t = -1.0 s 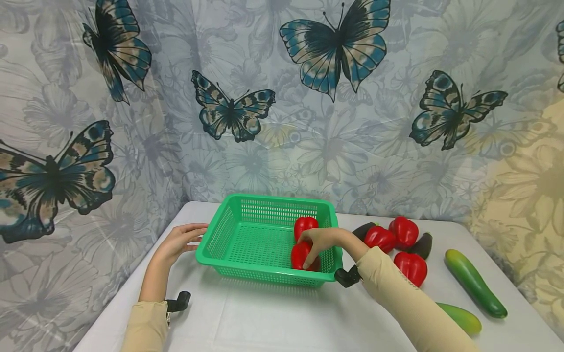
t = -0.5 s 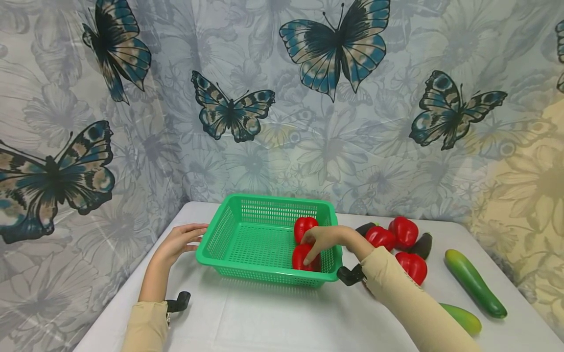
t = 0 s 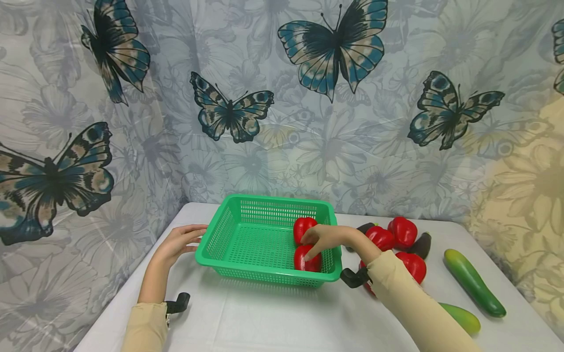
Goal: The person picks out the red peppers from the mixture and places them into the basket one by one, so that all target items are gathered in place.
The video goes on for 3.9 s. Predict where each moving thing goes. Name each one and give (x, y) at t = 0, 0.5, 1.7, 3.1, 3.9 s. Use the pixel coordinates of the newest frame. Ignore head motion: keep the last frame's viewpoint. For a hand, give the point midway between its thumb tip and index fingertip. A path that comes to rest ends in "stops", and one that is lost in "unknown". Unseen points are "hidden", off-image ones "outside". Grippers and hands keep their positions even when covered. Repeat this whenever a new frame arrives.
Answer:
right hand: (311, 252) (317, 236) (368, 228) (414, 249) (415, 261)

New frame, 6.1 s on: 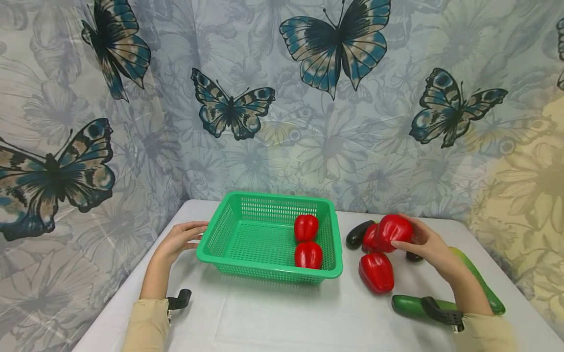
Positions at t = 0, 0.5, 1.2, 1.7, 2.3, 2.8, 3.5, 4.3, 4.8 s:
red bell pepper: (394, 233) (375, 223) (347, 215) (333, 213) (319, 213) (305, 215) (293, 225) (287, 235) (284, 238)
right hand: (406, 227) (388, 217) (360, 209) (344, 208) (329, 207) (315, 208) (299, 219) (292, 230) (289, 234)

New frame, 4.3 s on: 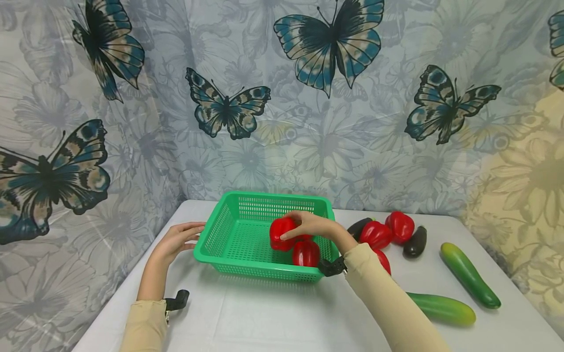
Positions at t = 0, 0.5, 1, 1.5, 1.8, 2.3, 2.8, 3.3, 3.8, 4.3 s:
red bell pepper: (284, 234) (281, 237) (280, 245) (279, 248) stops
right hand: (289, 229) (286, 233) (285, 241) (285, 245) (285, 246) (285, 246) (283, 243) (283, 240) (285, 232) (295, 224)

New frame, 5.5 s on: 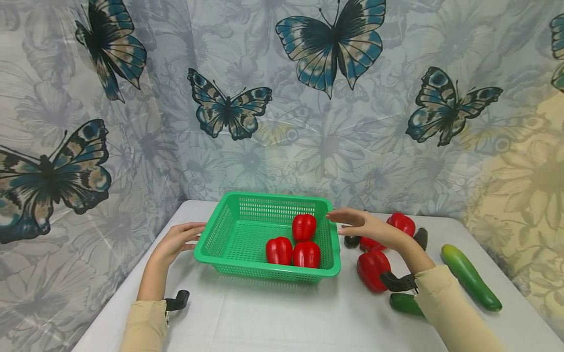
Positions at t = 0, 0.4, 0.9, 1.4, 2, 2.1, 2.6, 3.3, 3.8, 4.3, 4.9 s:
red bell pepper: (374, 271) (374, 271) (374, 271) (374, 271) (373, 270) (373, 270) (372, 269) (372, 268) (370, 257) (363, 240) (348, 221)
right hand: (343, 224) (362, 233) (379, 247) (383, 258) (385, 262) (384, 263) (384, 263) (384, 263) (384, 252) (376, 237) (362, 217)

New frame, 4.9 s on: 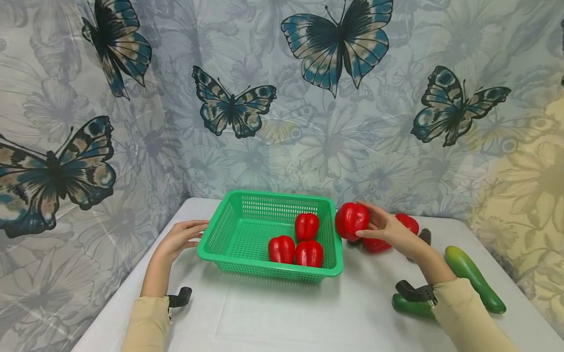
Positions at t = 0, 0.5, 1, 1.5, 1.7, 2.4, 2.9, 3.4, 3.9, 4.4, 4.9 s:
red bell pepper: (352, 221) (338, 210) (323, 200) (307, 198) (302, 198) (294, 202) (290, 209) (286, 214) (285, 217) stops
right hand: (366, 217) (351, 206) (335, 196) (319, 194) (314, 194) (305, 198) (299, 204) (294, 210) (292, 214) stops

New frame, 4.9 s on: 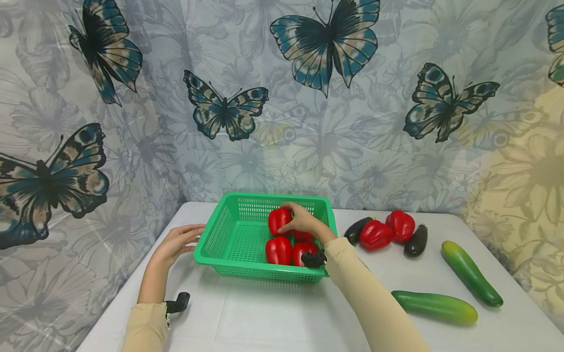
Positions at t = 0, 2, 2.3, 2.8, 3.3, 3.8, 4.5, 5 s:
right hand: (286, 218) (289, 223) (289, 222) (289, 219) (290, 211) (301, 205) (325, 201) (349, 203)

